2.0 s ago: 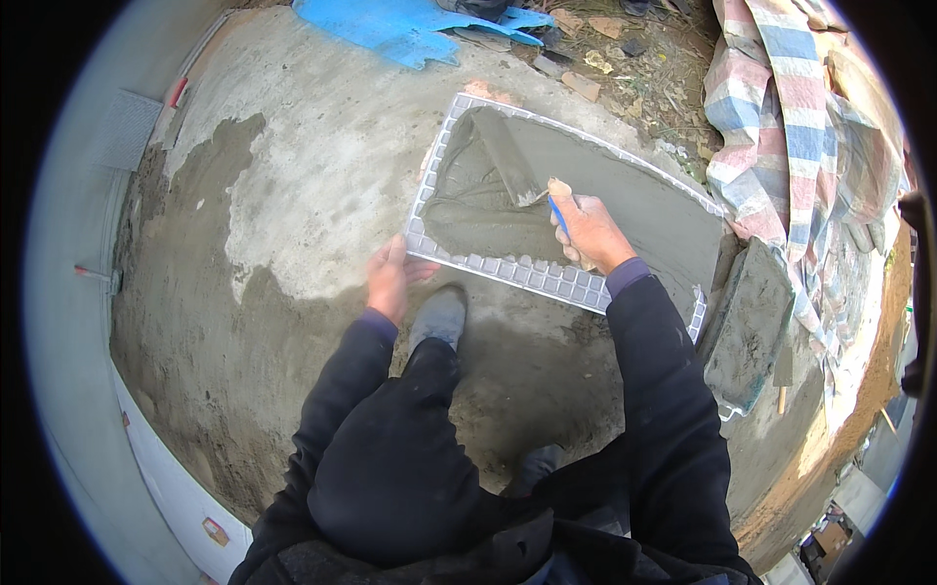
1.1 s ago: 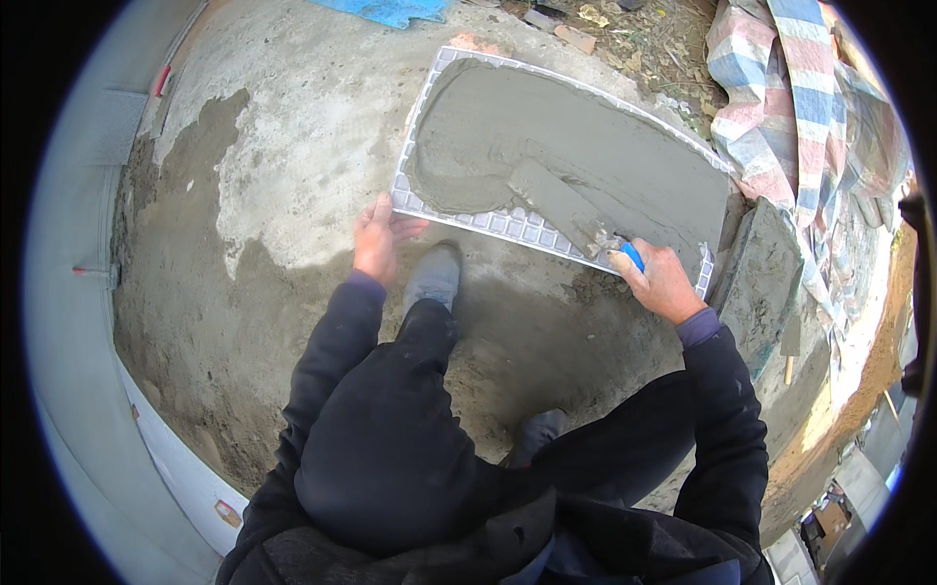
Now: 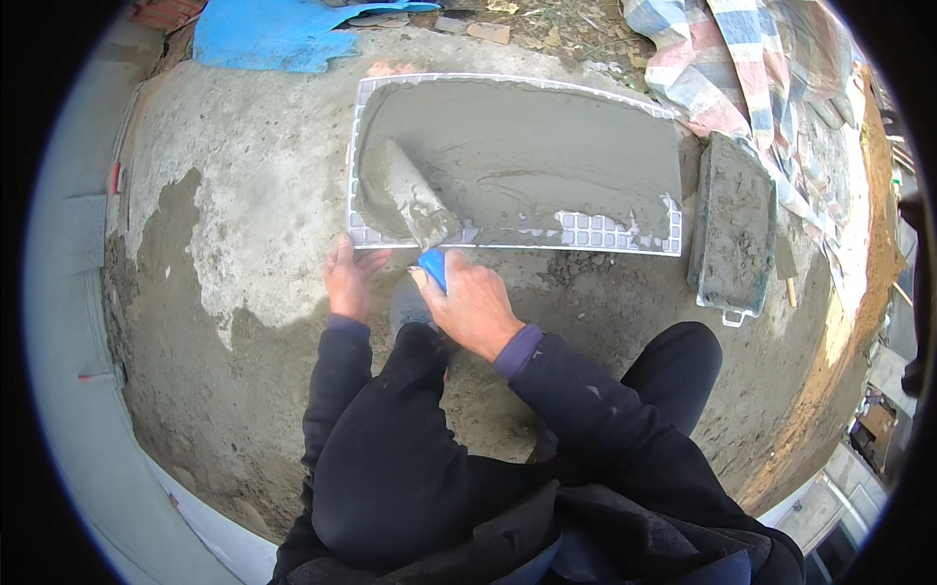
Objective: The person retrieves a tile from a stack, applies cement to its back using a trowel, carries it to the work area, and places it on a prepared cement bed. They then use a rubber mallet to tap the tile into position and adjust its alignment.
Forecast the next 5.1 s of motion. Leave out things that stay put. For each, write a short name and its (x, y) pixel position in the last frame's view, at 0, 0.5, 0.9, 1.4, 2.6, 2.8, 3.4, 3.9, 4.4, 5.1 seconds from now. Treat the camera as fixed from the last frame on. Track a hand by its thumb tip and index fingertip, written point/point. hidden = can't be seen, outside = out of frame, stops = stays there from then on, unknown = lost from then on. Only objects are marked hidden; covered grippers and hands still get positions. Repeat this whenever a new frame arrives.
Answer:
blue-handled trowel: (420, 216) (635, 209) (680, 231) (643, 284) (616, 279) (671, 250) (634, 252) (668, 268) (525, 198) (521, 222)
left hand: (344, 237)/(363, 237) (337, 236)/(352, 234) (334, 237)/(346, 235) (328, 233)/(341, 232) (333, 235)/(346, 232) (335, 235)/(349, 234) (336, 234)/(354, 232) (335, 235)/(353, 235) (344, 234)/(362, 234) (345, 235)/(363, 235)
right hand: (421, 274)/(455, 271) (618, 248)/(635, 262) (690, 276)/(671, 293) (634, 322)/(625, 336) (633, 319)/(638, 334) (688, 282)/(682, 308) (674, 279)/(690, 286) (683, 302)/(684, 324) (577, 199)/(584, 241) (568, 237)/(599, 226)

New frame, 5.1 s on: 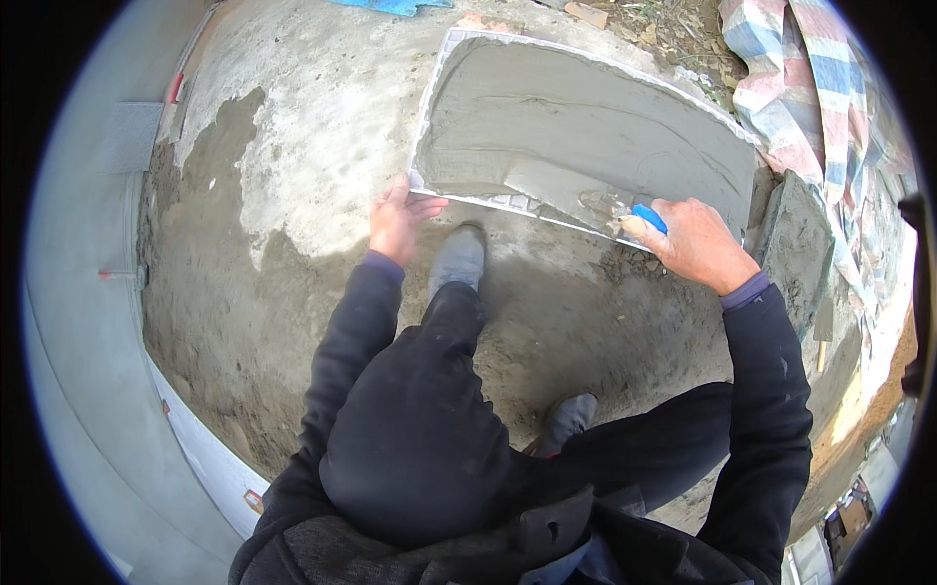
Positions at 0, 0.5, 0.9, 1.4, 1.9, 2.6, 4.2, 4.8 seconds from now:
blue-handled trowel: (589, 203) (712, 278) (741, 282) (674, 319) (655, 273) (709, 160) (516, 159) (549, 208)
left hand: (403, 178)/(422, 182) (394, 177)/(409, 179) (386, 174)/(399, 175) (385, 173)/(399, 176) (388, 177)/(403, 179) (395, 178)/(410, 182) (407, 178)/(429, 184) (405, 178)/(429, 182)
right hand: (633, 231)/(665, 229) (738, 315)/(750, 325) (736, 328)/(714, 344) (660, 369)/(649, 384) (652, 323)/(661, 345) (710, 186)/(710, 219) (565, 177)/(591, 211) (573, 270)/(612, 277)

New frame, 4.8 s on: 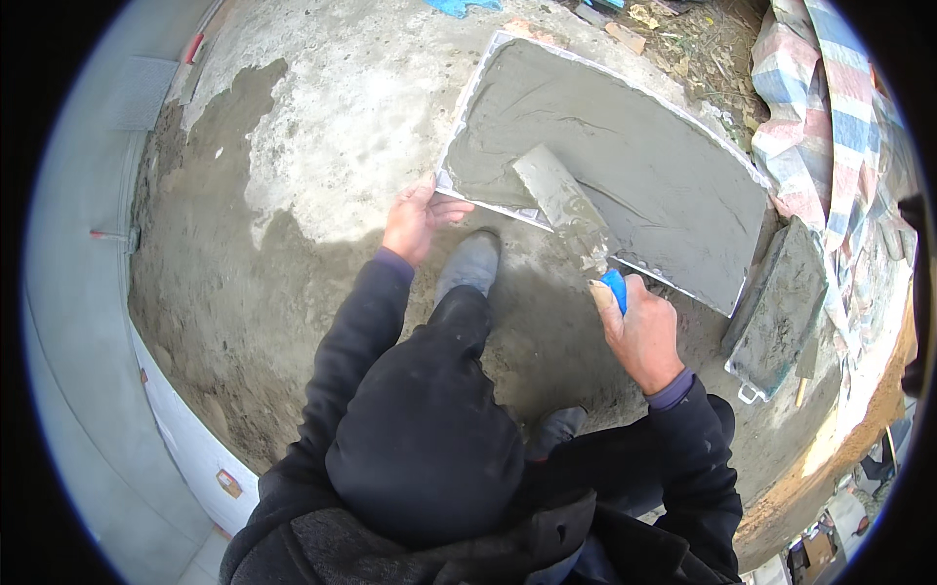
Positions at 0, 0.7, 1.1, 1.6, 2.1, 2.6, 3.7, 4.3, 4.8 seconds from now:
large rectangular grey tile: (608, 164) (615, 172) (618, 173) (616, 169) (615, 173) (618, 176) (632, 182) (612, 189) (596, 178)
blue-handled trowel: (578, 230) (615, 297) (772, 368) (759, 362) (758, 303) (790, 319) (762, 348) stops
left hand: (429, 176)/(452, 182) (420, 177)/(438, 182) (410, 171)/(424, 173) (404, 168)/(416, 173) (404, 173)/(416, 176) (412, 175)/(427, 180) (457, 21)/(460, 43) (468, 14)/(464, 37) (487, 4)/(487, 19)
right hand: (592, 291)/(626, 302) (623, 354)/(641, 363) (767, 397)/(760, 415) (769, 384)/(746, 401) (778, 317)/(765, 349) (792, 339)/(770, 357) (743, 316)/(715, 295) (721, 341)/(691, 319) (719, 324)/(694, 312)

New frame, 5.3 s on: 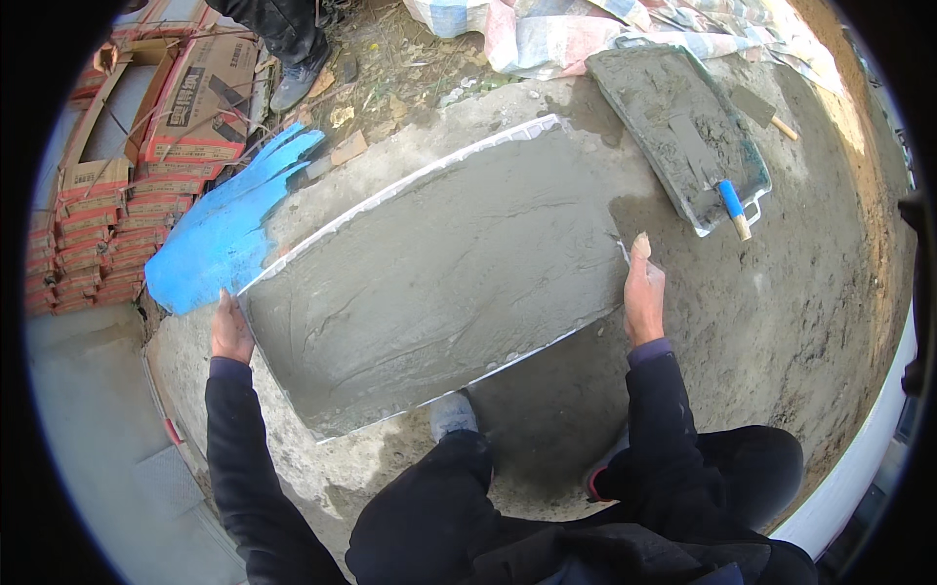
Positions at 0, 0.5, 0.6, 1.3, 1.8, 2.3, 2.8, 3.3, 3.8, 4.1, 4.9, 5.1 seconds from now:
large rectangular grey tile: (436, 278) (587, 491) (736, 576) hidden hidden hidden hidden hidden hidden hidden hidden hidden
left hand: (226, 287)/(247, 282) (50, 330)/(96, 325) unknown
right hand: (643, 239)/(634, 280) (796, 430)/(764, 467) (836, 477)/(802, 513) unknown

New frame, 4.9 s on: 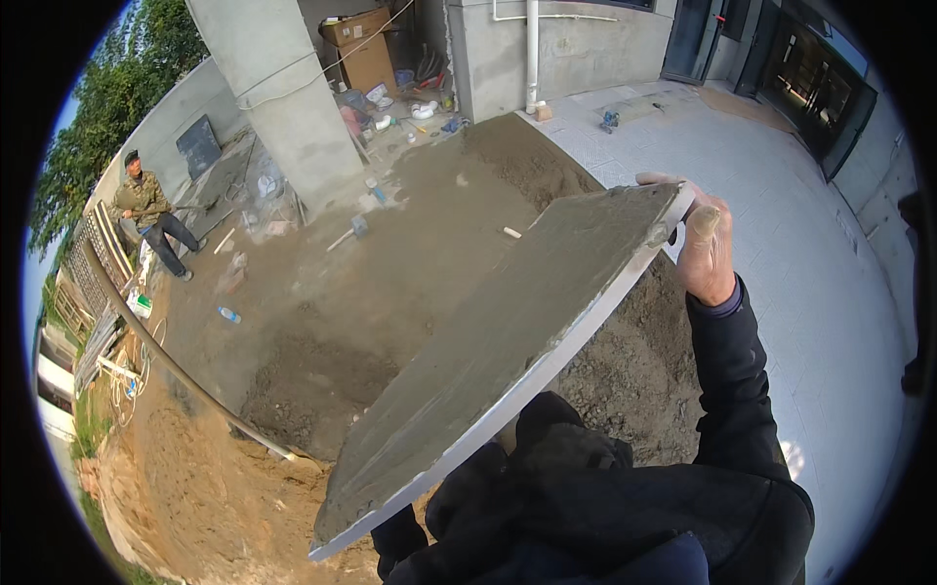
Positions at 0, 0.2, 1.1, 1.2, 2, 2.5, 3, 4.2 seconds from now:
large rectangular grey tile: (505, 351) (507, 248) (443, 135) (431, 124) (455, 77) (485, 76) (512, 107) (513, 140)
left hand: (356, 424)/(372, 408) (357, 353)/(376, 343) (337, 250)/(350, 246) (339, 224)/(352, 225) (374, 115)/(388, 128) (416, 86)/(420, 96) (461, 104)/(461, 109) (478, 128)/(480, 133)
right hand: (695, 208)/(653, 191) (696, 94)/(666, 47) (502, 29)/(503, 47) (500, 24)/(503, 44) (554, 46)/(554, 65) (573, 77)/(565, 92) (583, 126)/(577, 138) (567, 162)/(564, 177)

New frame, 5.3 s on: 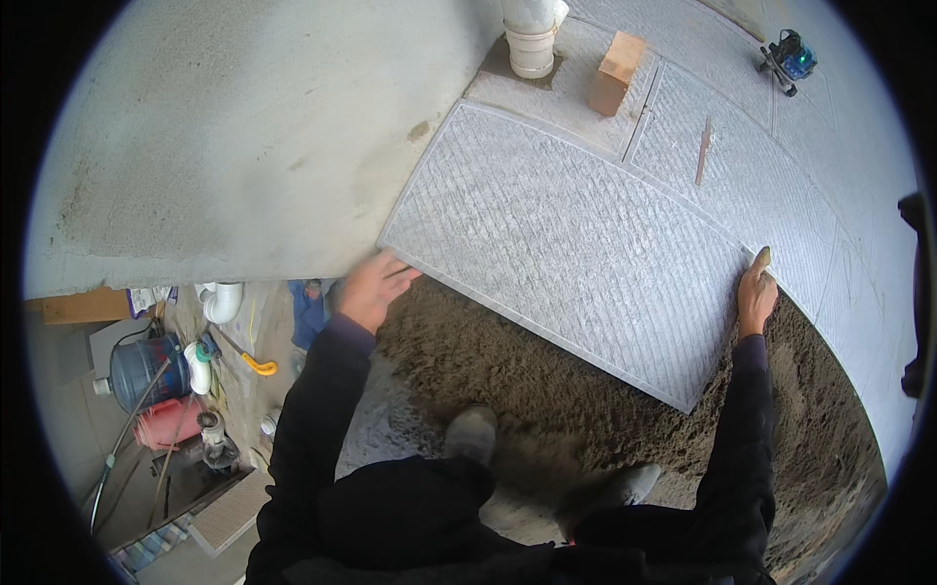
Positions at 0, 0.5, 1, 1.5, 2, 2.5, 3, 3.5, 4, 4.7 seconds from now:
large rectangular grey tile: (568, 241) (588, 254) (588, 257) (563, 274) stops
rubber mallet with wooden handle: hidden hidden hidden hidden outside outside outside outside outside (608, 370)
left hand: (386, 250)/(399, 248) (377, 252)/(389, 250) (378, 257)/(390, 254) (480, 375)/(493, 369) (449, 487)/(440, 457) (432, 574)/(427, 565) outside outside outside/(421, 581) (505, 525)/(496, 490)
right hand: (762, 249)/(745, 278) (755, 247)/(743, 280) (750, 243)/(742, 280) (723, 236)/(742, 269) (519, 505)/(535, 505) (519, 518)/(525, 503) (457, 502)/(464, 495) (430, 546)/(436, 530) outside/(508, 568) (648, 456)/(661, 429)

